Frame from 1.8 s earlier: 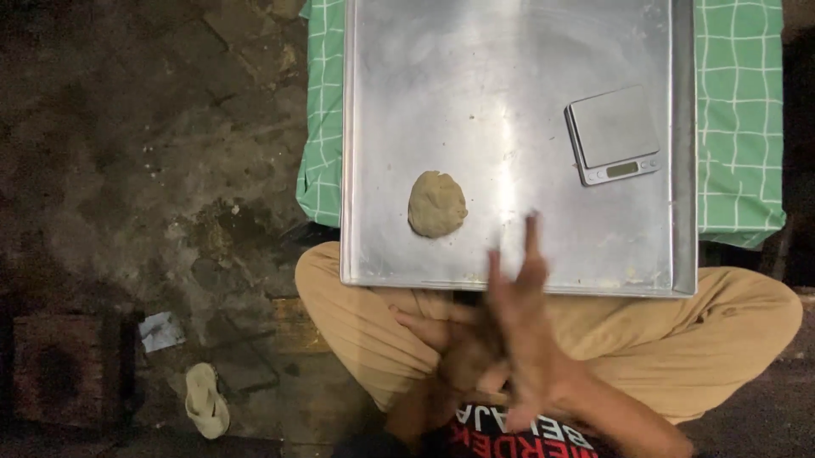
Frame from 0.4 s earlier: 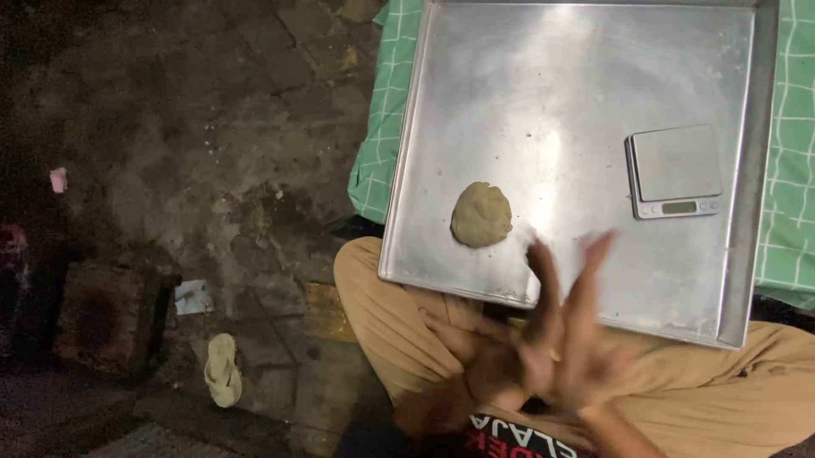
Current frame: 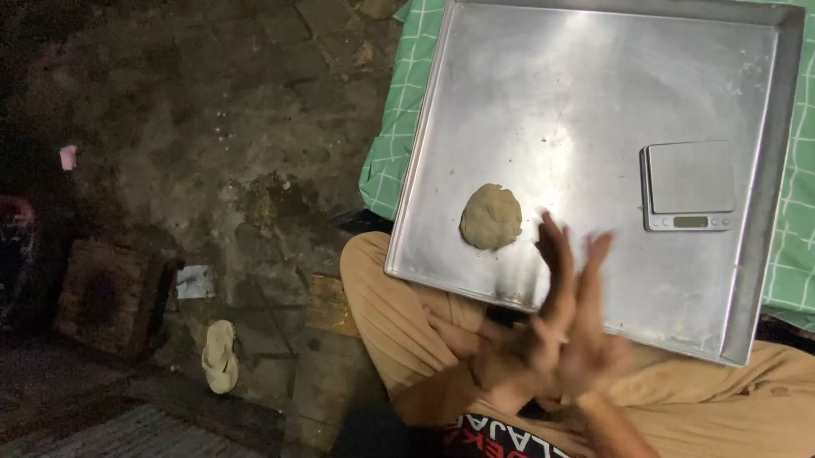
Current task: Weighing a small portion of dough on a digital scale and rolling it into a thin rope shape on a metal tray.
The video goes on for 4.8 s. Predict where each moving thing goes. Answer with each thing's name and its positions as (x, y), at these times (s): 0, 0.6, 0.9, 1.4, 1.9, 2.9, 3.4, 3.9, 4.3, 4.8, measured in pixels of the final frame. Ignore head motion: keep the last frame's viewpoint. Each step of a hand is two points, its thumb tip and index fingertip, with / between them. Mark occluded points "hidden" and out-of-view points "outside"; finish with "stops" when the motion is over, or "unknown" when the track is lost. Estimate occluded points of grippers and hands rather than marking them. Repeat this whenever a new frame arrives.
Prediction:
large lump of dough: (490, 218) (490, 218) (490, 218) (490, 218) (490, 218) (490, 218) (496, 218) (667, 75) (651, 94) (651, 94)
small piece of dough: hidden hidden hidden hidden hidden (546, 290) (639, 310) hidden hidden hidden
left hand: (509, 350)/(530, 320) (511, 274)/(538, 224) (553, 347)/(585, 247) (506, 355)/(537, 347) (542, 348)/(586, 261) (517, 230)/(521, 189) (516, 248)/(488, 186) (676, 116)/(650, 47) (569, 149)/(550, 115) (488, 195)/(480, 155)
right hand: (634, 334)/(603, 238) (614, 316)/(568, 213) (628, 293)/(601, 228) (622, 286)/(604, 223) (625, 263)/(589, 192) (578, 266)/(527, 258) (667, 276)/(635, 284) (629, 275)/(613, 285) (541, 238)/(561, 210) (524, 170)/(549, 133)

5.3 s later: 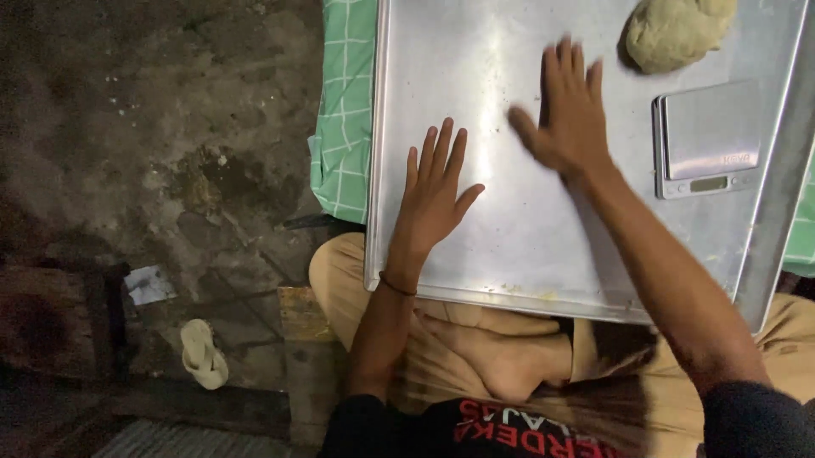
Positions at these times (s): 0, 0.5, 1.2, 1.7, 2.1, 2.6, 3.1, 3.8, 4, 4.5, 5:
small piece of dough: hidden hidden hidden (575, 225) (571, 226) (566, 228) (562, 229) (558, 229) (558, 229) (559, 229) hidden
right hand: (508, 118)/(547, 53) (493, 215)/(533, 159) (494, 205)/(533, 146) (491, 236)/(513, 177) (506, 119)/(541, 55) (488, 208)/(520, 148) (480, 243)/(506, 183) (476, 244)/(500, 186) (490, 195)/(519, 136) (473, 242)/(504, 180) (506, 139)/(540, 76)

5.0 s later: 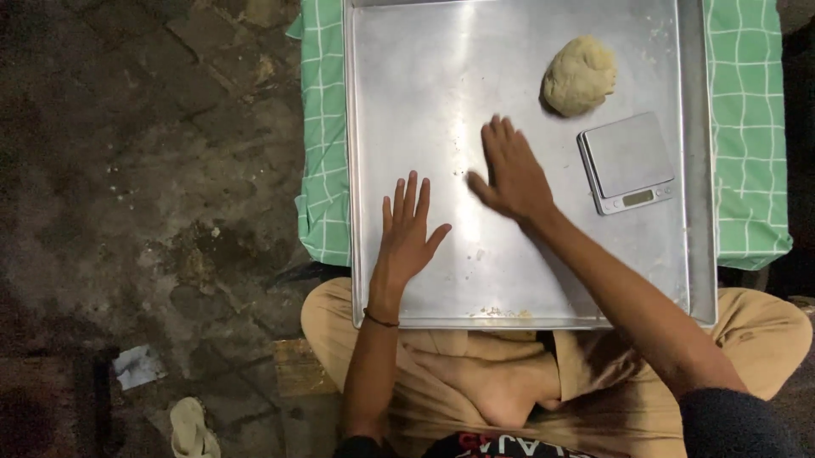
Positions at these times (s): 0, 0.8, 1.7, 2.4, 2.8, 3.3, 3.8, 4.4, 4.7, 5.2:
small piece of dough: hidden hidden (519, 244) hidden hidden hidden (497, 196) (498, 194) (499, 191) (502, 214)
right hand: (464, 181)/(484, 128) (452, 232)/(473, 175) (447, 262)/(470, 205) (452, 257)/(471, 201) (466, 214)/(487, 161) (475, 164)/(498, 112) (471, 201)/(493, 145) (468, 204)/(489, 147) (467, 204)/(494, 149) (471, 163)/(505, 113)

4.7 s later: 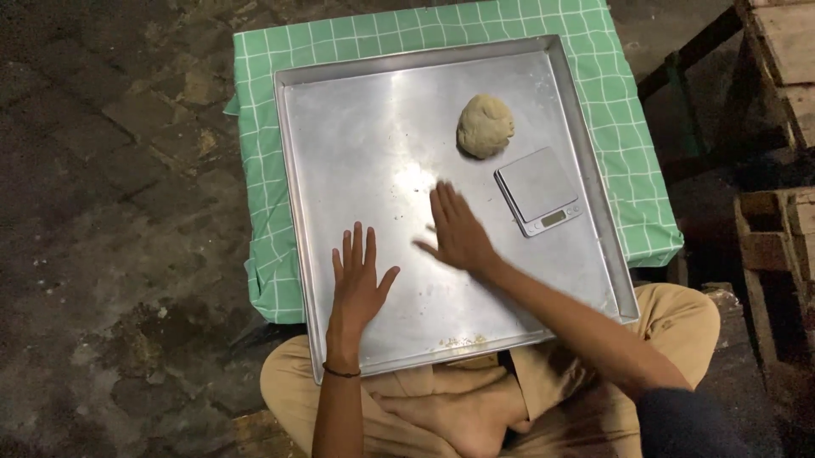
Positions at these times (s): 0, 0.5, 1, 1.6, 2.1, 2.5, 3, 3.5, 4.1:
small piece of dough: (437, 229) (442, 250) (449, 273) (427, 234) (443, 250) (455, 264) hidden hidden (431, 247)
right hand: (410, 245)/(426, 193) (407, 207)/(430, 161) (416, 325)/(426, 267) (401, 250)/(412, 196) (390, 202)/(409, 154) (401, 315)/(413, 254) (390, 223)/(403, 176) (396, 218)/(404, 168) (406, 276)/(408, 222)

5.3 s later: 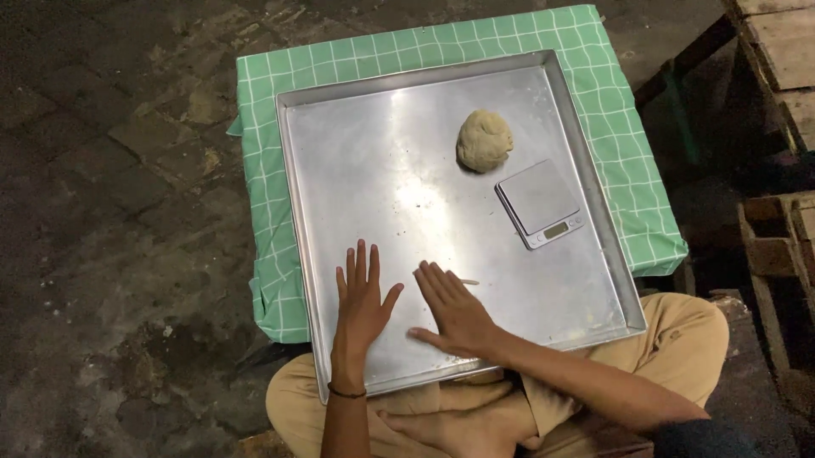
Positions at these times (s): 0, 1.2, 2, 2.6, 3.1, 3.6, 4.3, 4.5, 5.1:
small piece of dough: (456, 281) (451, 252) (450, 223) (446, 267) (437, 253) (436, 270) (425, 255) (429, 267) (429, 264)
left hand: (402, 283)/(376, 245) (398, 282)/(373, 245) (404, 272)/(392, 241) (424, 273)/(428, 262) (415, 207)/(392, 190) (413, 236)/(384, 212) (405, 224)/(382, 195) (417, 244)/(396, 211) (412, 245)/(389, 214)
right hand: (405, 327)/(414, 265) (408, 291)/(414, 228) (469, 235)/(466, 224) (464, 262)/(463, 256) (436, 200)/(436, 188) (430, 225)/(439, 197) (420, 214)/(431, 181) (427, 231)/(433, 199) (429, 226)/(440, 191)

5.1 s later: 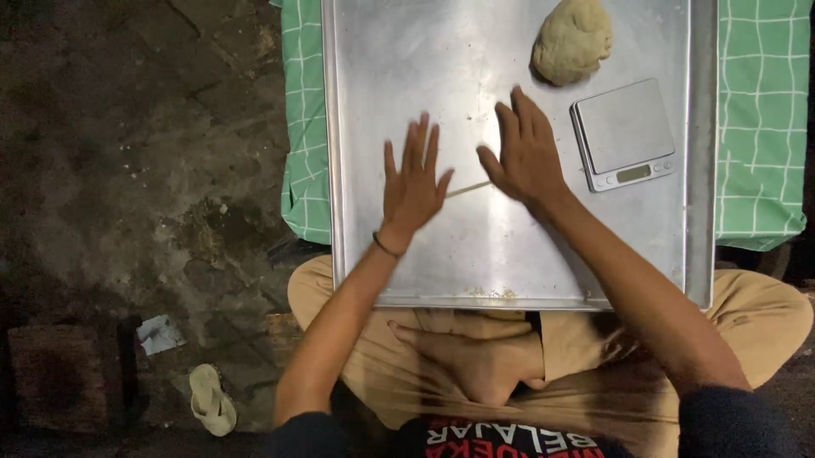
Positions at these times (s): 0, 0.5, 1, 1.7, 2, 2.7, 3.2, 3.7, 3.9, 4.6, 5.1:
small piece of dough: (469, 188) (465, 180) (473, 215) (458, 206) (463, 173) (460, 176) (462, 172) (470, 233) (472, 247) (474, 244) (476, 242)
left hand: (454, 165)/(433, 123) (433, 138)/(411, 100) (472, 224)/(449, 185) (463, 196)/(418, 170) (447, 129)/(421, 95) (443, 145)/(416, 111) (444, 143)/(411, 111) (457, 278)/(436, 232) (458, 292)/(434, 252) (460, 253)/(458, 241) (466, 246)/(469, 233)
right hand: (477, 145)/(500, 103) (487, 127)/(509, 85) (491, 198)/(496, 162) (463, 177)/(479, 140) (464, 114)/(470, 86) (460, 132)/(476, 94) (466, 125)/(487, 85) (493, 267)/(496, 214) (512, 279)/(510, 234) (483, 261)/(481, 234) (481, 253)/(491, 227)

